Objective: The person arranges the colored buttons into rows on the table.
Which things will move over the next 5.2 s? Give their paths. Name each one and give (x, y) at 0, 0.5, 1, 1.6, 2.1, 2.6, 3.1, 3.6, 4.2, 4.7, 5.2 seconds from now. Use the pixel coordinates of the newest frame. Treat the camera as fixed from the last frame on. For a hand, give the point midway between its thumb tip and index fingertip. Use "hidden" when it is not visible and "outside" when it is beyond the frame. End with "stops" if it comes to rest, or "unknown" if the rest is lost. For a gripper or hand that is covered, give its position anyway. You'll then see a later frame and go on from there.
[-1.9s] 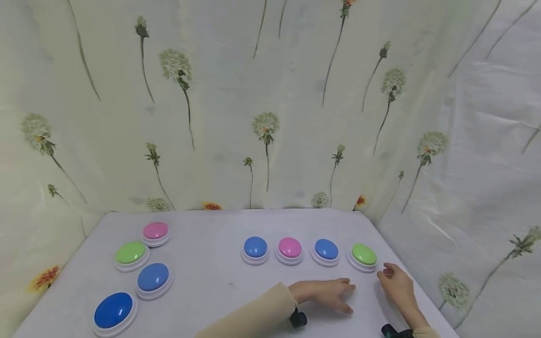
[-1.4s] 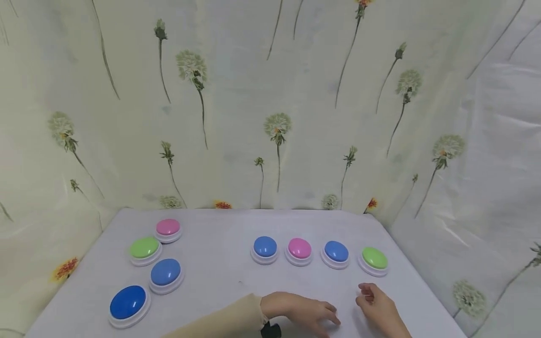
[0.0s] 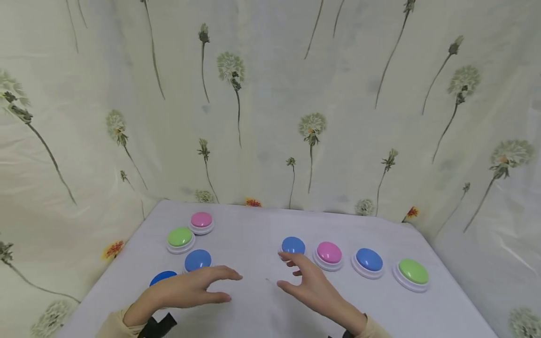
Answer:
light blue button with white base: (198, 260) (198, 260) (198, 260) (198, 263) (199, 262) (206, 254) (236, 254) (268, 254) (288, 259) (295, 273) (293, 282)
left hand: (249, 284) (212, 246) (207, 257) (204, 262) (207, 260) (214, 253) (241, 254) (270, 255) (289, 261) (296, 273) (296, 282)
right hand: (288, 264) (260, 243) (231, 253) (218, 262) (219, 259) (226, 252) (252, 252) (283, 253) (302, 260) (308, 272) (308, 281)

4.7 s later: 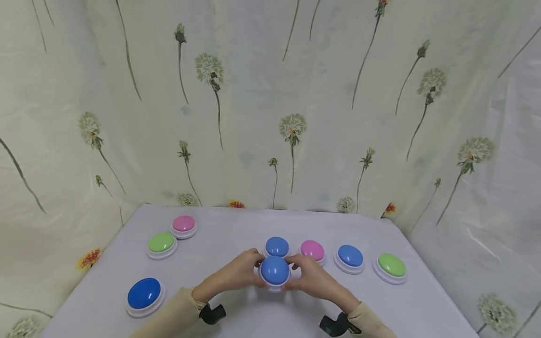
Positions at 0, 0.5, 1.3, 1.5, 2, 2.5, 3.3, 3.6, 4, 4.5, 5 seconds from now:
light blue button with white base: (275, 271) (273, 280) (272, 282) (269, 290) stops
left hand: (279, 272) (279, 281) (280, 285) (279, 278) (270, 267) (240, 268) (164, 254) (146, 260) (149, 280) (155, 285) (161, 280)
right hand: (291, 271) (291, 279) (292, 282) (293, 277) (287, 265) (258, 265) (203, 256) (191, 260) (179, 275) (168, 286) (174, 281)

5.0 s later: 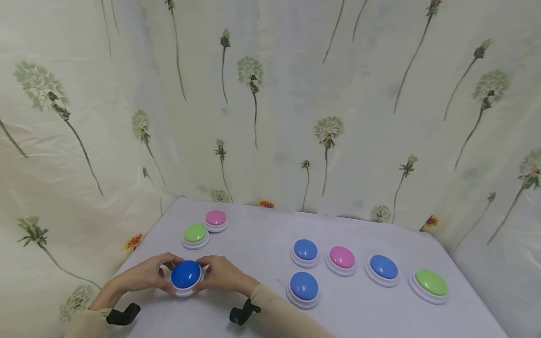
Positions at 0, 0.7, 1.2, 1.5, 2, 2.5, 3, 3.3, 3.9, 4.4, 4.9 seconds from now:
dark blue button with white base: (186, 276) (215, 270) (253, 272) (279, 278) (314, 283) (336, 288) (348, 289) (349, 291) (346, 295) (348, 294) (343, 292)
left hand: (195, 271) (224, 265) (260, 269) (284, 275) (318, 279) (337, 285) (351, 287) (349, 288) (347, 294) (348, 294) (341, 278)
right hand: (207, 272) (235, 266) (272, 270) (296, 276) (329, 282) (351, 286) (364, 289) (362, 290) (362, 294) (359, 291) (354, 274)

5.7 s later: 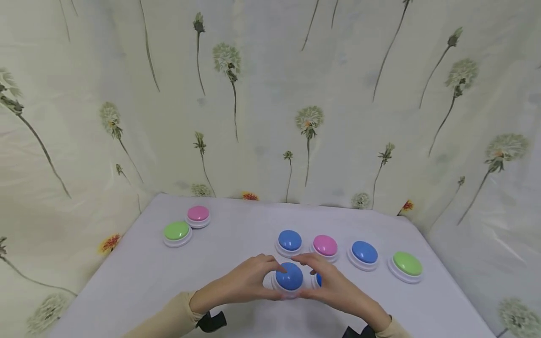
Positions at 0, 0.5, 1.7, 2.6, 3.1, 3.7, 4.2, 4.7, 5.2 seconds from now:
green button with white base: (177, 232) (177, 232) (177, 232) (178, 232) (180, 235) (182, 237) (190, 238) (209, 241) (239, 252)
left hand: (296, 281) (254, 284) (178, 234) (186, 234) (187, 239) (188, 241) (196, 242) (213, 245) (242, 259)
right hand: (302, 271) (269, 280) (217, 243) (202, 236) (200, 235) (202, 236) (211, 238) (229, 241) (260, 254)

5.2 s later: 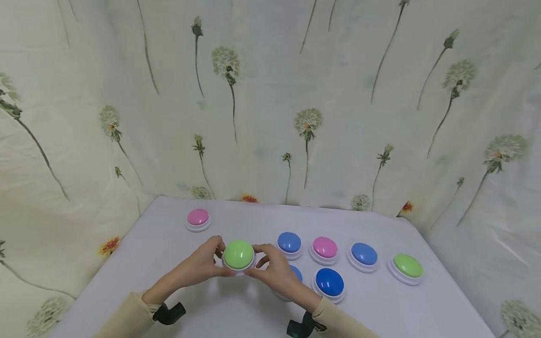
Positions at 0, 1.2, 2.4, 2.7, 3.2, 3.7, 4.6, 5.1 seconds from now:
green button with white base: (238, 254) (327, 294) (378, 318) (377, 308) (375, 296) (372, 292) stops
left hand: (242, 261) (327, 298) (375, 318) (377, 318) (383, 319) (382, 319) (342, 323) (293, 310)
right hand: (259, 256) (343, 296) (393, 320) (395, 310) (390, 297) (386, 292) (343, 283) (310, 292)

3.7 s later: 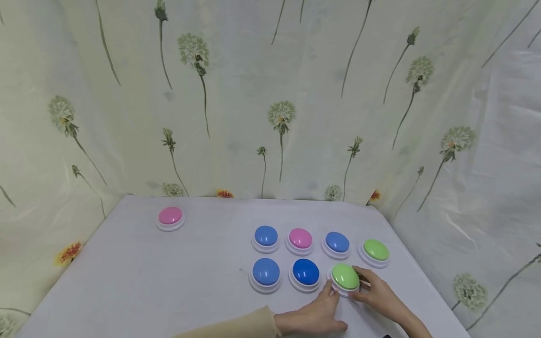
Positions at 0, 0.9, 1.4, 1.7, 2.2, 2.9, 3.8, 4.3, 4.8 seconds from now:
left hand: (353, 302) (317, 309) (270, 302) (247, 291) (210, 256) (163, 223) (173, 221) (178, 218) (178, 222)
right hand: (357, 276) (317, 272) (286, 283) (268, 281) (239, 251) (208, 225) (191, 223) stops

